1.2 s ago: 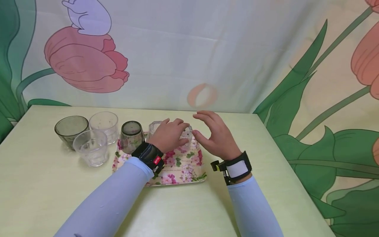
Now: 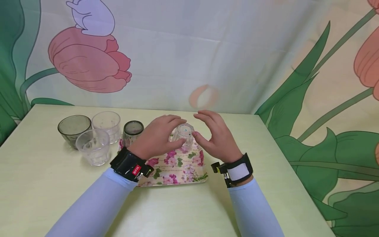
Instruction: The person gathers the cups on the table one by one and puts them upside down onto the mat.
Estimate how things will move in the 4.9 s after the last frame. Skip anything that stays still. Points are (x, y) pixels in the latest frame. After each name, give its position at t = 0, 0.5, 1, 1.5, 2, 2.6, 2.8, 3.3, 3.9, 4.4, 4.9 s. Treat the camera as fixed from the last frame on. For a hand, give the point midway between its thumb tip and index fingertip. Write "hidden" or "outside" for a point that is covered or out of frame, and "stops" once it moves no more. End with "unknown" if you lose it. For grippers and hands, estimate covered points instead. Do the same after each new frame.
left hand: (182, 130) (173, 128) (169, 127) (167, 128) (167, 127) (166, 128) (165, 128) (155, 128) (138, 130) (118, 132) (114, 134)
right hand: (190, 124) (187, 126) (186, 128) (185, 129) (184, 129) (183, 130) (183, 130) (181, 131) (183, 129) stops

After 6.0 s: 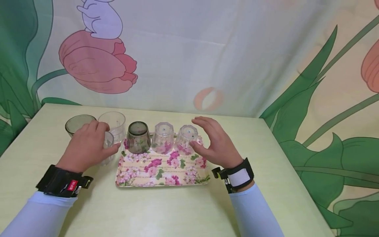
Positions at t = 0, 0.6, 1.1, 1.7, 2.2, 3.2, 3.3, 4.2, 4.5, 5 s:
clear faceted glass cup: (102, 147) (101, 148) (101, 150) (103, 150) (105, 149) (122, 143) (124, 142) (149, 139) (160, 138) (170, 139)
left hand: (117, 136) (115, 139) (115, 138) (117, 137) (117, 138) (126, 133) (128, 133) (138, 132) (145, 132) (158, 133)

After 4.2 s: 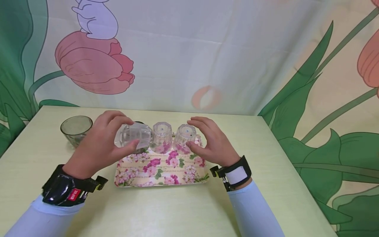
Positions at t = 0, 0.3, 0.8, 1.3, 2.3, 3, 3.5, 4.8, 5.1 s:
clear faceted glass cup: (134, 136) (144, 135) (157, 135) (166, 139) (169, 139) (172, 136) (181, 135) (192, 138) (191, 141)
left hand: (136, 132) (143, 132) (155, 132) (162, 135) (163, 138) (152, 133) (150, 131) stops
right hand: (184, 132) (183, 132) (180, 135) (176, 138) (176, 138) (179, 136) (181, 135) (188, 130) (186, 132)

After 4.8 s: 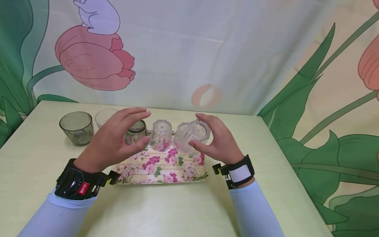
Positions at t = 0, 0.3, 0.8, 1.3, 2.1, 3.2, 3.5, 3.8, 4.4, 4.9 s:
clear faceted glass cup: (193, 136) (192, 140) (189, 147) (187, 152) (186, 154) stops
left hand: (149, 126) (149, 126) (150, 127) (150, 127) (150, 126) (152, 128) stops
right hand: (189, 128) (186, 130) (181, 136) (179, 141) (178, 143) (180, 139) (183, 134) stops

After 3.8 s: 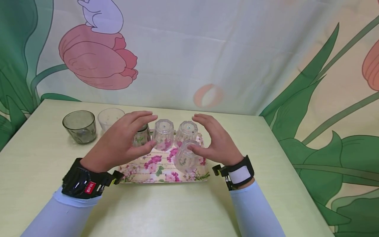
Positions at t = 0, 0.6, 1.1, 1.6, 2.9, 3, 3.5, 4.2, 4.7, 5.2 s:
clear faceted glass cup: (110, 120) (110, 120) (110, 120) (110, 120) (110, 120) (110, 120) (110, 120) (117, 121) (115, 119) (116, 114)
left hand: (156, 129) (157, 132) (156, 130) (147, 121) (128, 120) (128, 121) (128, 121) (127, 122) (127, 122) (126, 115)

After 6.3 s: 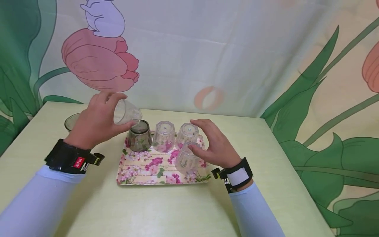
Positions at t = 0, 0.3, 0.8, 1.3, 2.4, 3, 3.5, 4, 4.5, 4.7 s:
clear faceted glass cup: (127, 114) (135, 118) (148, 127) (163, 137) (172, 140) (173, 140) (173, 139) (175, 140) (173, 139) (171, 139)
left hand: (132, 112) (137, 116) (148, 124) (161, 135) (170, 136) (171, 137) (167, 135) (159, 130) stops
right hand: (186, 132) (186, 132) (187, 132) (184, 135) (180, 140) (180, 141) (182, 139) (182, 139) (178, 138) (175, 137)

